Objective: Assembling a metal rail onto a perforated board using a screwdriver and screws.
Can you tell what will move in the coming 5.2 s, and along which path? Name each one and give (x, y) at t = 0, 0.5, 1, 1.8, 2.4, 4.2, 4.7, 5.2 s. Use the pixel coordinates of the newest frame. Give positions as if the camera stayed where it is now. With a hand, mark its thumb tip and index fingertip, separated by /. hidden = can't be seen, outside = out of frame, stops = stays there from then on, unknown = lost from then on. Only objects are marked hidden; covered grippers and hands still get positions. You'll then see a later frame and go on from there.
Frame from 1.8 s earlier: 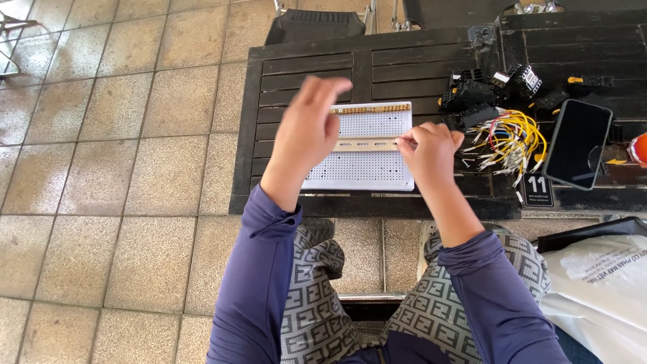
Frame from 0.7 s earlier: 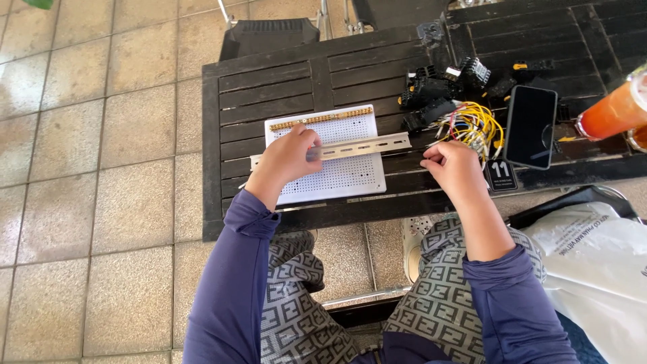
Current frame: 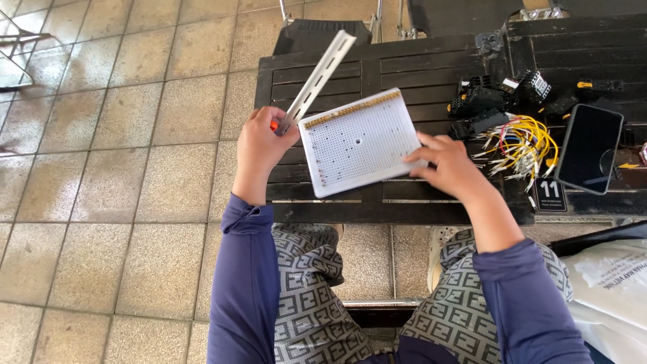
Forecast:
slotted metal rail: (305, 98) (310, 117) (288, 148) (274, 161) (351, 136) (355, 146) (353, 150) (350, 150)
white perforated board: (359, 142) (359, 133) (335, 132) (319, 149) (327, 151) stops
orange and blue screwdriver: (274, 124) (292, 126) (252, 183) (231, 199) (337, 140) (340, 169) stops
left hand: (298, 132)/(285, 120) (319, 131)/(304, 128) (284, 156)/(284, 158) (273, 172)/(269, 175) (345, 154)/(333, 141) (361, 172)/(352, 159) (357, 171)/(351, 158) (369, 170)/(364, 166)
right hand: (411, 173)/(409, 164) (404, 157)/(428, 132) (362, 169)/(378, 139) (355, 185)/(365, 154) (430, 229)/(432, 206) unknown

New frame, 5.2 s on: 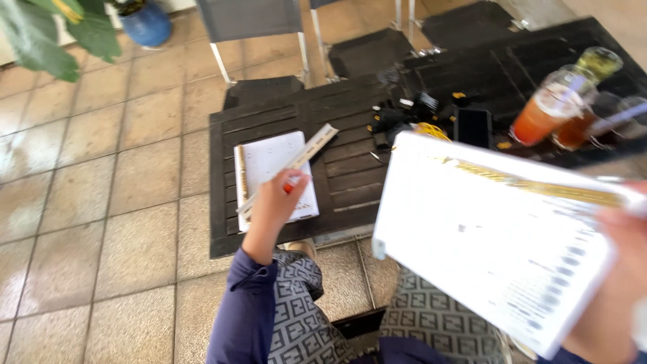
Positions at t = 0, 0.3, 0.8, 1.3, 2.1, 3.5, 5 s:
slotted metal rail: (292, 169) (283, 169) (283, 169) (283, 169) (283, 169) (269, 149) (260, 167)
white perforated board: (490, 235) (404, 184) (381, 162) (371, 166) (370, 168) (346, 151) (343, 158)
orange and blue screwdriver: (288, 187) (312, 196) (310, 177) (299, 179) (281, 188) (261, 158) (255, 177)
small metal bracket: (379, 248) (333, 207) hidden hidden hidden (304, 113) (298, 127)
left hand: (309, 180)/(306, 179) (334, 189)/(325, 171) (331, 174)/(324, 164) (321, 177)/(308, 160) (297, 156)/(300, 146) (271, 155)/(261, 150) (262, 176)/(252, 166)
right hand: (572, 200)/(597, 179) (473, 150)/(482, 144) (455, 129)/(453, 131) (435, 154)/(439, 138) (430, 155)/(422, 161) (368, 139)/(371, 132) (361, 140)/(376, 130)

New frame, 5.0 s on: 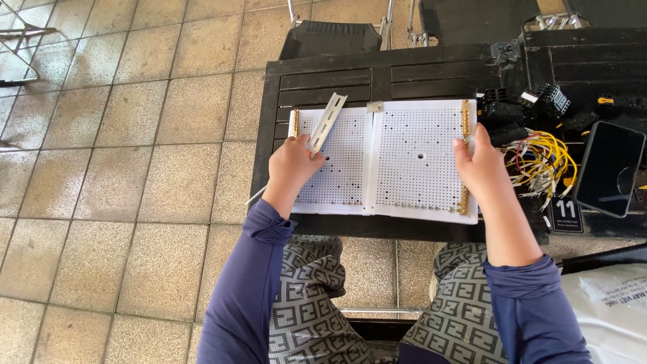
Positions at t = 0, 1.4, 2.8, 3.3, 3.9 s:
slotted metal rail: (316, 143) (311, 151) (286, 160) (290, 159) (294, 159)
orange and blue screwdriver: (308, 154) (307, 153) (280, 150) (287, 150) (291, 150)
left hand: (317, 155)/(307, 139) (316, 154)/(304, 136) (298, 149)/(286, 145) (298, 151)/(286, 146) (304, 153)/(293, 154)
right hand: (455, 143)/(476, 131) (407, 157)/(430, 133) (365, 173)/(371, 143) (363, 164)/(374, 140) (381, 121)/(380, 106)

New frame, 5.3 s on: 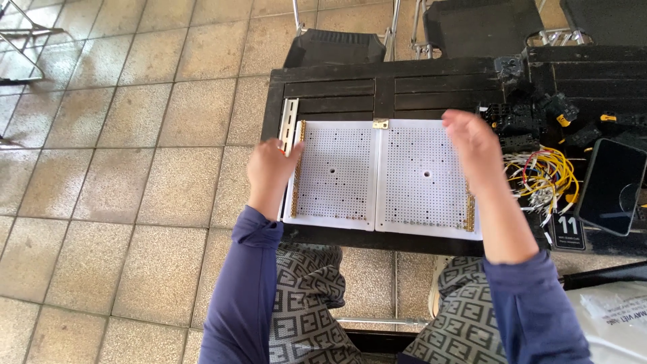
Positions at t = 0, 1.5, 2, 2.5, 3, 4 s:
slotted metal rail: (287, 136) (318, 109) stops
orange and blue screwdriver: hidden (296, 150) (296, 150) (294, 138) (371, 99) (394, 121)
left hand: (300, 148)/(284, 150) (301, 154)/(294, 154) (302, 155)/(293, 154) (302, 136)/(292, 121) (378, 88)/(371, 82) (406, 85)/(403, 76)
right hand: (447, 130)/(441, 118) (372, 243)/(374, 182) (372, 239)/(373, 185) (377, 195)/(383, 163) (384, 127)/(385, 117) (388, 131)/(388, 126)

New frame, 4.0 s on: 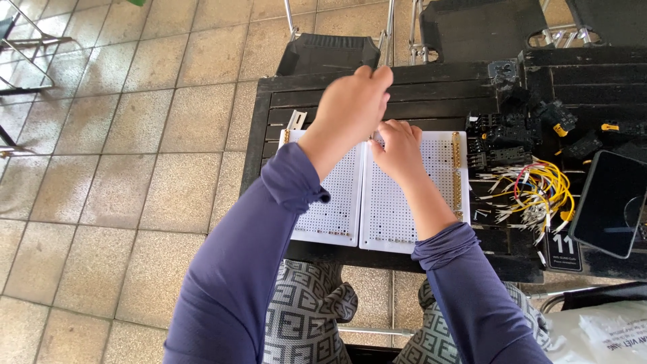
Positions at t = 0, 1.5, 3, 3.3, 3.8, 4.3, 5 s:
white perforated board: (413, 190) (414, 190) (392, 210) stops
orange and blue screwdriver: (373, 135) hidden hidden (327, 177) (326, 164) (326, 149) hidden
small metal bracket: (376, 138) (380, 136) hidden (330, 175) stops
left hand: (384, 98)/(381, 88) (374, 96)/(373, 85) (318, 169)/(304, 172) (308, 171)/(316, 156) (310, 163)/(307, 165) (323, 154)/(328, 130) (312, 140)/(313, 118)
right hand: (375, 142)/(376, 136) (383, 138)/(379, 132) (340, 170)/(342, 175) (339, 169)/(339, 172) (340, 170)/(339, 172) (327, 182)/(333, 168) (329, 183)/(332, 171)

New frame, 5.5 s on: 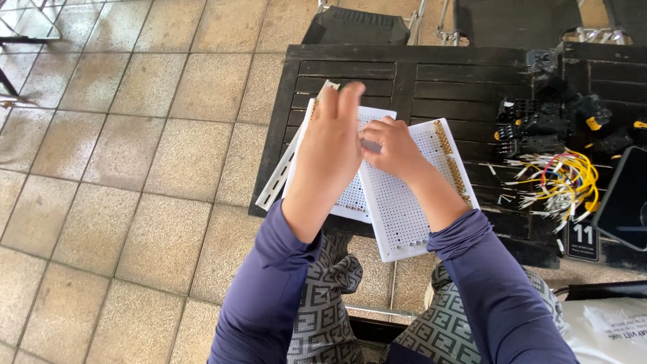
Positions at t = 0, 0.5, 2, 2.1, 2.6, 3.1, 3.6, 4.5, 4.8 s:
white perforated board: (413, 188) (416, 187) (413, 188) (414, 189) (413, 189) (423, 198) stops
orange and blue screwdriver: hidden hidden (346, 109) (350, 111) (323, 175) (334, 156) (376, 160) (435, 186) (398, 168)
small metal bracket: (370, 147) hidden (365, 143) (363, 143) (350, 142) (345, 114) (399, 120) (544, 155) (591, 141)
left hand: (348, 127)/(355, 90) (360, 140)/(367, 91) (359, 105)/(337, 81) (359, 106)/(343, 76) (353, 146)/(359, 129) (352, 122)/(347, 107) (401, 130)/(401, 105) (465, 192)/(473, 164) (430, 160)/(436, 139)
right hand: (359, 148)/(359, 144) (359, 146)/(363, 145) (358, 145)/(361, 145) (356, 146)/(362, 143) (357, 136)/(356, 135) (489, 146)/(494, 140) (509, 212)/(513, 206) (554, 157)/(563, 148) (582, 144)/(600, 131)

